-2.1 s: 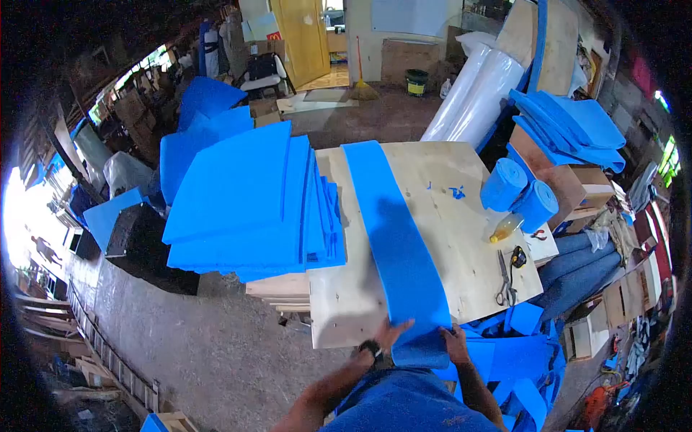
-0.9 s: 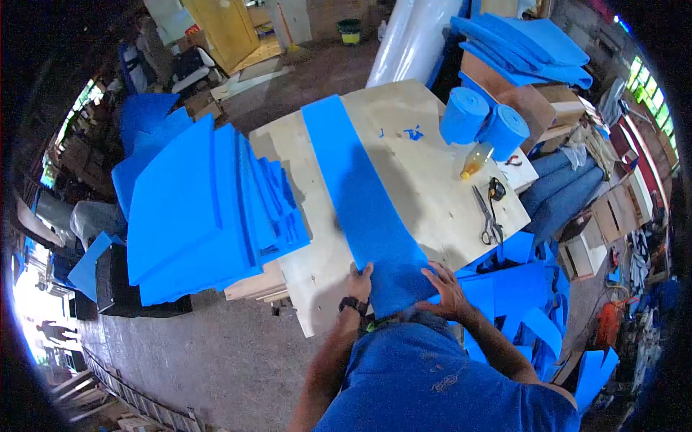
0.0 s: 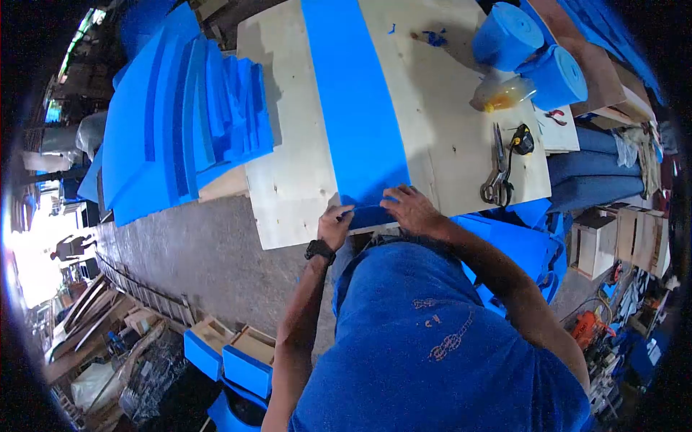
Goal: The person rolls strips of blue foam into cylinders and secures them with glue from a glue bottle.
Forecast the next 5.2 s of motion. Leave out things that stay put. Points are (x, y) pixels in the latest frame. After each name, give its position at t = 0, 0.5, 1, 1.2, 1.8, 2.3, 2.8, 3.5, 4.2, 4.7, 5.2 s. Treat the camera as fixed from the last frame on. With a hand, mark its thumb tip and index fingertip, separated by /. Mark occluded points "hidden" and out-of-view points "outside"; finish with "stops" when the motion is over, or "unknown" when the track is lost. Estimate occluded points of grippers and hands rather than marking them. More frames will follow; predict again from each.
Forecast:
blue foam strip: (357, 113) (357, 125) (354, 114) (351, 109) (347, 98) (344, 84) (343, 77) (347, 94) (341, 93) (339, 71) (354, 108)
left hand: (351, 215)/(351, 208) (354, 235)/(357, 224) (353, 219)/(347, 208) (350, 206)/(338, 197) (341, 185)/(333, 183) (349, 159)/(335, 155) (349, 166)/(329, 151) (338, 183)/(326, 182) (336, 163)/(317, 152) (328, 121)/(315, 122) (347, 195)/(338, 188)
right hand: (391, 214)/(386, 203) (397, 228)/(388, 211) (401, 217)/(394, 203) (399, 202)/(391, 187) (382, 201)/(376, 177) (372, 171)/(366, 150) (362, 155)/(366, 132) (395, 178)/(400, 170) (383, 125)/(394, 130) (376, 135)/(385, 117) (401, 194)/(410, 191)

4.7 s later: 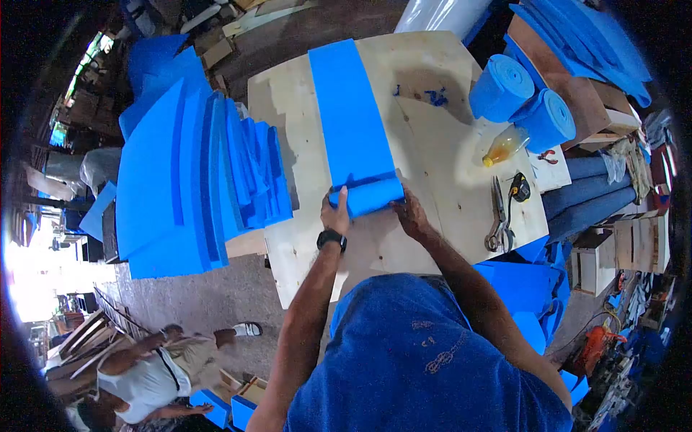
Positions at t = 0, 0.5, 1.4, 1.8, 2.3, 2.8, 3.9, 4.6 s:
blue foam strip: (355, 140) (370, 176) (361, 152) (367, 187) (358, 164) (356, 156) (358, 162) (363, 181)
left hand: (347, 190)/(332, 189) (366, 259)/(357, 252) (362, 201)/(348, 198) (365, 259)/(348, 250) (359, 223)/(342, 214) (351, 201)/(339, 196) (360, 207)/(344, 201) (363, 246)/(350, 234)
right hand: (392, 203)/(398, 185) (416, 256)/(423, 251) (401, 206)/(413, 187) (406, 263)/(414, 235) (392, 178)/(400, 179) (389, 213)/(399, 188) (402, 196)/(405, 178) (399, 223)/(405, 222)

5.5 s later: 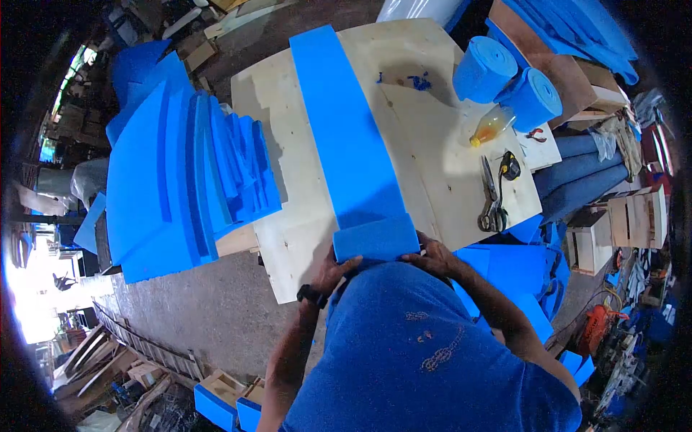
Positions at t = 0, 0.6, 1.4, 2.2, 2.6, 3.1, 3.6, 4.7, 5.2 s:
blue foam strip: (362, 184) (354, 156) (364, 179) (368, 180) (363, 170) (351, 136) (358, 150) (368, 170) (371, 200)
left hand: (358, 252)/(347, 237) (327, 179)/(317, 179) (357, 233)/(351, 226) (362, 240)/(352, 216) (352, 213)/(345, 207) (338, 167)/(332, 159) (346, 202)/(333, 191) (361, 219)/(345, 199) (367, 255)/(353, 237)
right hand: (404, 256)/(406, 234) (388, 162)/(398, 158) (408, 260)/(410, 233) (406, 248)/(413, 211) (403, 226)/(417, 202) (362, 179)/(353, 148) (392, 197)/(396, 174) (398, 212)/(405, 183) (402, 233)/(405, 207)

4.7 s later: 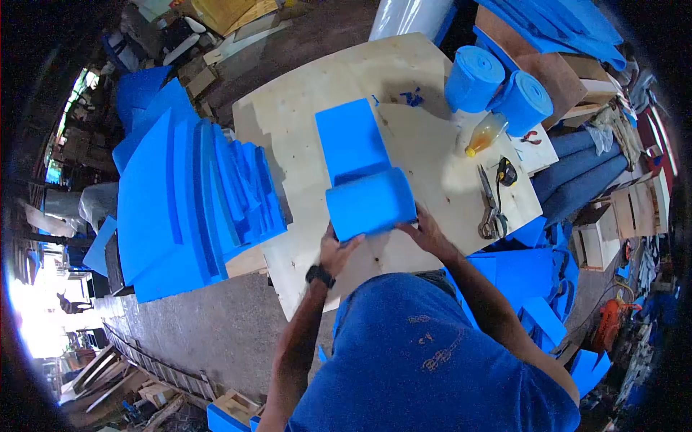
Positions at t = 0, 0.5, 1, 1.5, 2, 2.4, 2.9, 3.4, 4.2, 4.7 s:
blue foam strip: (365, 189) (370, 218) (359, 196) (347, 167) (354, 168) (389, 197) (376, 199) (376, 205) (364, 216) (370, 210)
left hand: (362, 236)/(346, 218) (370, 270)/(356, 253) (353, 210)/(313, 196) (342, 143)/(335, 128) (344, 143)/(343, 140) (380, 230)/(375, 185) (363, 205)/(365, 197) (374, 215)/(369, 202) (384, 244)/(369, 211) (384, 240)/(368, 207)
right hand: (397, 227)/(403, 198) (401, 246)/(404, 221) (382, 183)/(397, 164) (363, 195)/(358, 156) (360, 189)/(360, 146) (453, 196)/(452, 188) (487, 171)/(488, 162) (455, 174)/(451, 173) (372, 199)/(369, 193) (378, 204)/(377, 199)

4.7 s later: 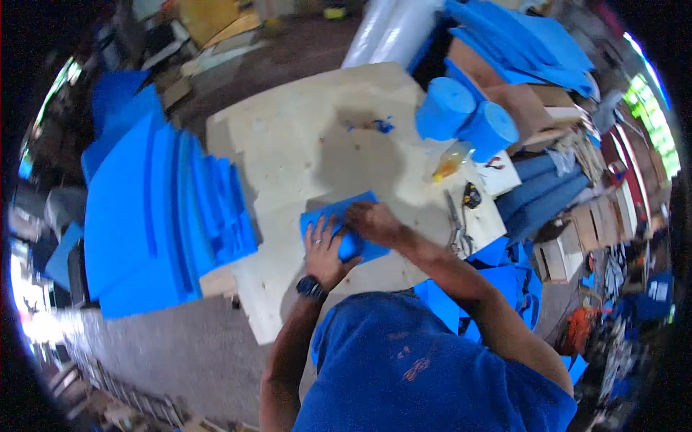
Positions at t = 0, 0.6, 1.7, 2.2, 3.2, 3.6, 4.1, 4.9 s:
blue foam strip: (346, 231) (354, 229) (347, 263) (346, 271) (341, 266) (343, 269) (345, 268) (349, 270)
clear plastic glue bottle with yellow cap: (451, 162) (451, 162) (451, 188) (431, 196) (415, 193) (379, 197) (360, 191) (346, 186)
left hand: (359, 260)/(344, 228) (366, 258)/(349, 224) (336, 302)/(308, 251) (306, 240)/(319, 235) (305, 238)/(318, 231) (316, 243)/(322, 233) (314, 240)/(325, 234) (318, 242)/(327, 237)
right hand: (353, 225)/(352, 220) (354, 225)/(354, 217) (450, 191)/(440, 186) (403, 226)/(402, 206) (385, 221)/(386, 207) (349, 235)/(349, 211) (332, 231)/(335, 214) (334, 231)/(340, 210)

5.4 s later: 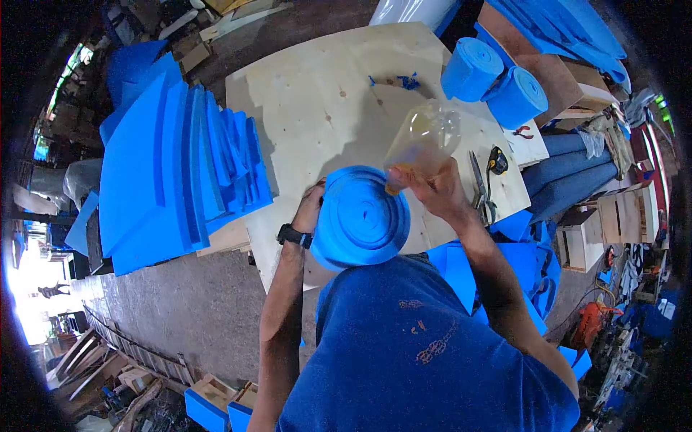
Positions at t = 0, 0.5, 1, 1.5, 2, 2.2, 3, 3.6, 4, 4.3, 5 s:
blue foam strip: (361, 217) (359, 219) (360, 217) (356, 222) (362, 222) (358, 228) (357, 236) (352, 221) stops
clear plastic glue bottle with yellow cap: (423, 144) (431, 164) (433, 188) (403, 175) (401, 149) (377, 172) (365, 155) (403, 194) (423, 197) (417, 196) (405, 196)
right hand: (392, 172)/(395, 163) (404, 193)/(405, 184) (400, 208)/(407, 185) (371, 202)/(370, 195) (362, 187)/(359, 176) (350, 207)/(342, 193) (342, 209)/(337, 185) (371, 230)/(371, 199) (391, 221)/(390, 210) (382, 224)/(382, 202) (372, 234)/(374, 212)

